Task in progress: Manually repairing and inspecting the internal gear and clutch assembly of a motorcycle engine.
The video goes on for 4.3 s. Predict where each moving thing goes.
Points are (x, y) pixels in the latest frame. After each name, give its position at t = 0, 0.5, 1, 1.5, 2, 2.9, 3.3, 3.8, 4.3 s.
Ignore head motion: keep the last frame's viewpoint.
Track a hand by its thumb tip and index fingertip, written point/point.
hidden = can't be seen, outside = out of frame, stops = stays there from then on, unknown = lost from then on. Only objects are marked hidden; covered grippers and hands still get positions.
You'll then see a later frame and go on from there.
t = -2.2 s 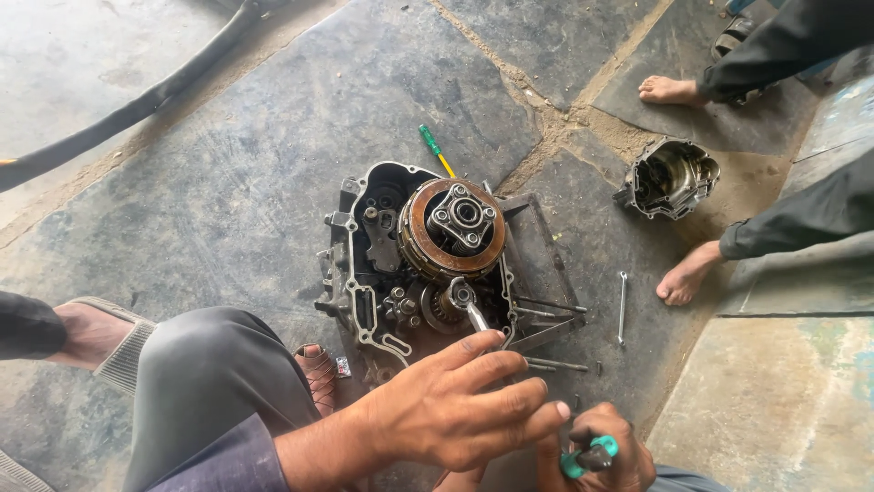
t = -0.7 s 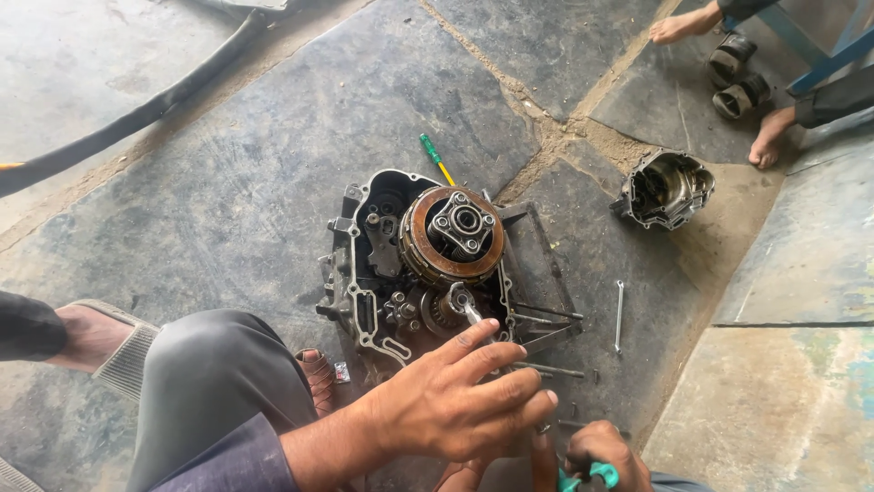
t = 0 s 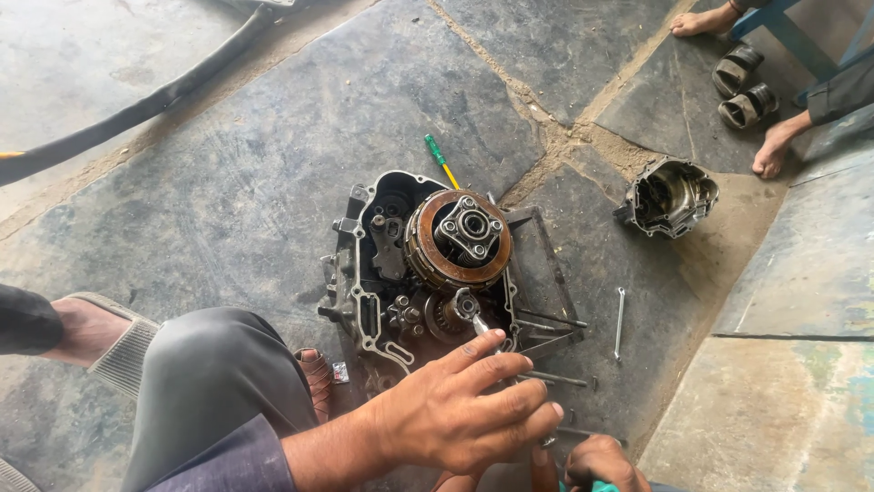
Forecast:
green-handled pliers: (593, 487) (588, 476) (582, 480) (588, 475) (577, 426) (595, 445) (565, 456) (564, 425) (589, 474)
left hand: (523, 442)/(556, 411) (522, 435)/(555, 405) (521, 441)/(557, 412) (523, 447)/(554, 408) (523, 424)/(560, 390) (523, 450)/(561, 415) (524, 445)/(559, 411) (517, 431)/(550, 395) (519, 461)/(557, 426)
right hand: (542, 443)/(578, 454) (551, 437)/(574, 433) (536, 437)/(573, 443) (544, 433)/(573, 432) (545, 412)/(580, 420) (548, 426)/(580, 431) (542, 428)/(567, 434) (540, 420)/(570, 433) (551, 434)/(575, 445)

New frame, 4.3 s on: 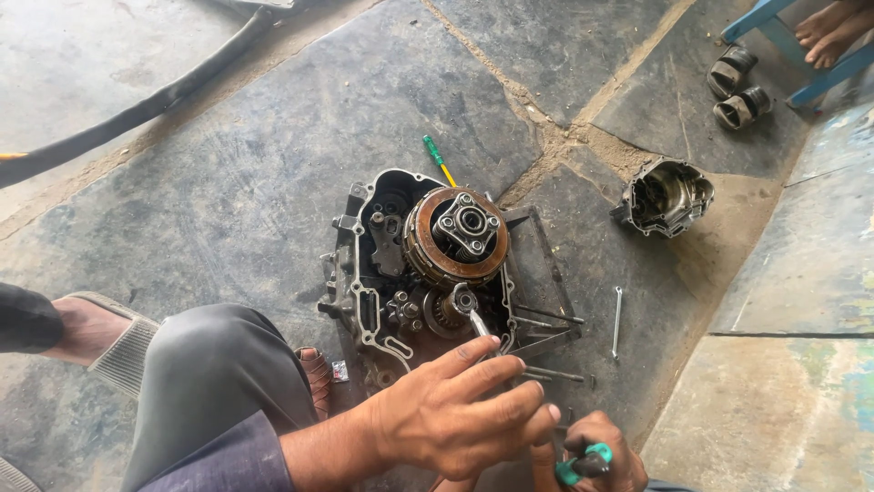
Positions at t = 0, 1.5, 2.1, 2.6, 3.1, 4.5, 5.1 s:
green-handled pliers: (584, 463) (572, 460) (555, 438) (570, 458) (567, 465) (562, 473) (563, 479)
left hand: (517, 447)/(554, 412) (519, 438)/(552, 407) (517, 425)/(547, 394) (527, 443)/(551, 409) (521, 439)/(552, 411) (522, 441)/(552, 409) (522, 442)/(546, 406)
right hand: (547, 425)/(571, 436) (535, 424)/(566, 437) (530, 417)/(554, 428) (535, 422)/(564, 439) (545, 433)/(563, 439) (520, 434)/(555, 440) (514, 440)/(548, 439)

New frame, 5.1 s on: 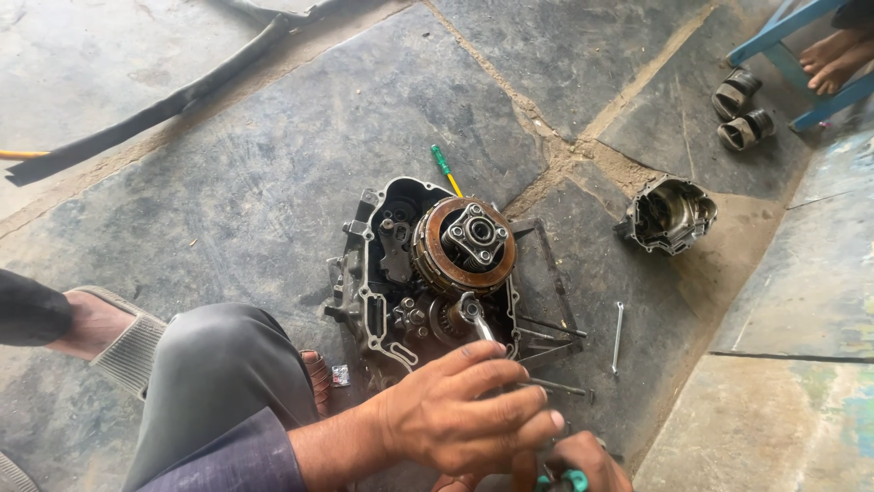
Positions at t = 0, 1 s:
right hand: (518, 442)/(551, 443) (533, 440)/(568, 448)

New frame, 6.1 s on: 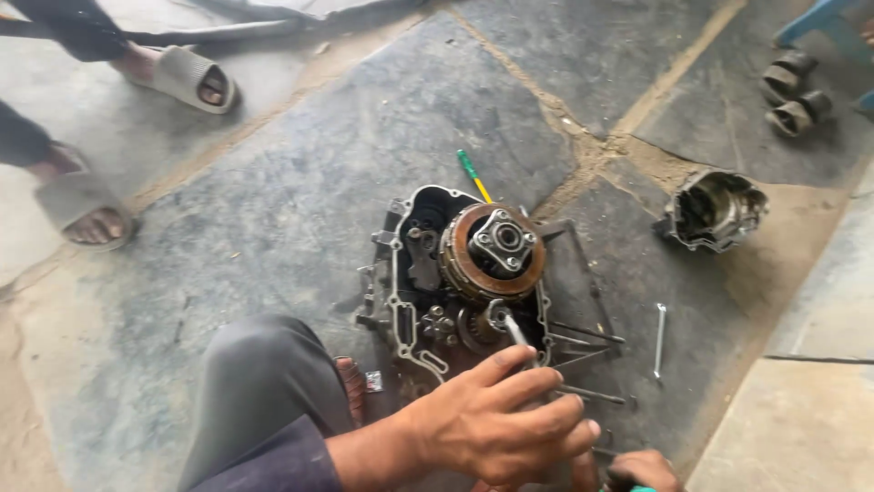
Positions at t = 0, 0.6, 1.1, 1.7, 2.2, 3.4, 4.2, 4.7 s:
green-handled pliers: (628, 487) (625, 491) (601, 472) (688, 416) (673, 405) (585, 310) (558, 297) (555, 304)
shiny metal wrench: (516, 332) (517, 342) (516, 339) (517, 387) (518, 416) (525, 418) stops
left hand: (553, 452)/(593, 431) (556, 452)/(587, 430) (560, 458)/(595, 433) outside outside (545, 324)/(549, 303) (500, 315)/(534, 288) (499, 317)/(536, 291)
right hand: (612, 480)/(615, 475) (603, 483)/(620, 474) (585, 451)/(602, 446) (680, 399)/(670, 401) (682, 414)/(661, 415) (617, 277)/(568, 264) (580, 335)/(559, 219) (577, 354)/(557, 224)

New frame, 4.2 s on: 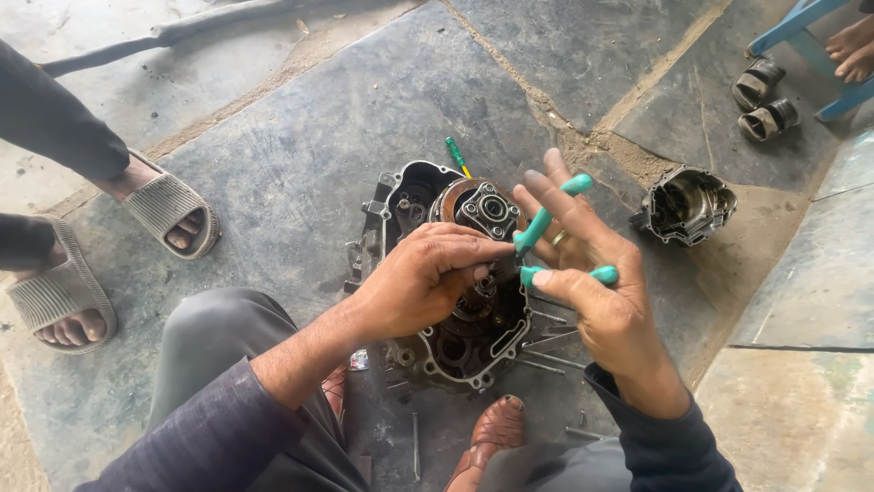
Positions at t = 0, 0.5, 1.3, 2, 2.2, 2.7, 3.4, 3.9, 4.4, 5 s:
green-handled pliers: (534, 253) (531, 258) (527, 255) (537, 245) (522, 246) (545, 255) (529, 267) (557, 237) (542, 248) (538, 250)
left hand: (482, 275)/(513, 247) (480, 276)/(515, 250) (497, 282)/(483, 266) (510, 280)/(535, 231) (512, 273)/(530, 248) (511, 299)/(539, 222) (535, 286)/(538, 261) (543, 247)/(553, 218) (537, 279)/(557, 236) (539, 282)/(557, 253)
right hand: (553, 282)/(535, 178) (549, 297)/(533, 182) (547, 264)/(536, 182) (503, 236)/(573, 237) (519, 226)/(565, 262) (517, 257)/(531, 203) (549, 301)/(523, 230) (522, 208)/(579, 186) (565, 253)/(554, 205) (574, 242)/(571, 182)

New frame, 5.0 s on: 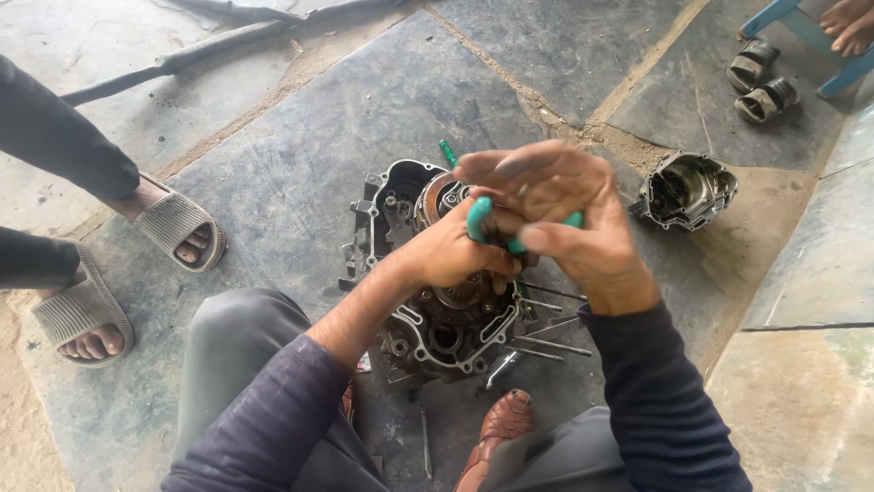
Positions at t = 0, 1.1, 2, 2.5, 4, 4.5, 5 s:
green-handled pliers: (501, 232) (493, 238) (494, 240) (504, 226) (504, 228) (491, 243) (514, 208)
left hand: (513, 266)/(530, 238) (517, 271)/(525, 227) (512, 270)/(522, 210) (509, 261)/(498, 232) (501, 277)/(479, 248) (528, 284)/(517, 256) (521, 238)/(511, 230)
right hand: (518, 217)/(513, 161) (515, 266)/(473, 212) (510, 261)/(479, 209) (491, 207)/(528, 151) (485, 202)/(522, 164) (509, 230)/(497, 189) (471, 206)/(548, 133)

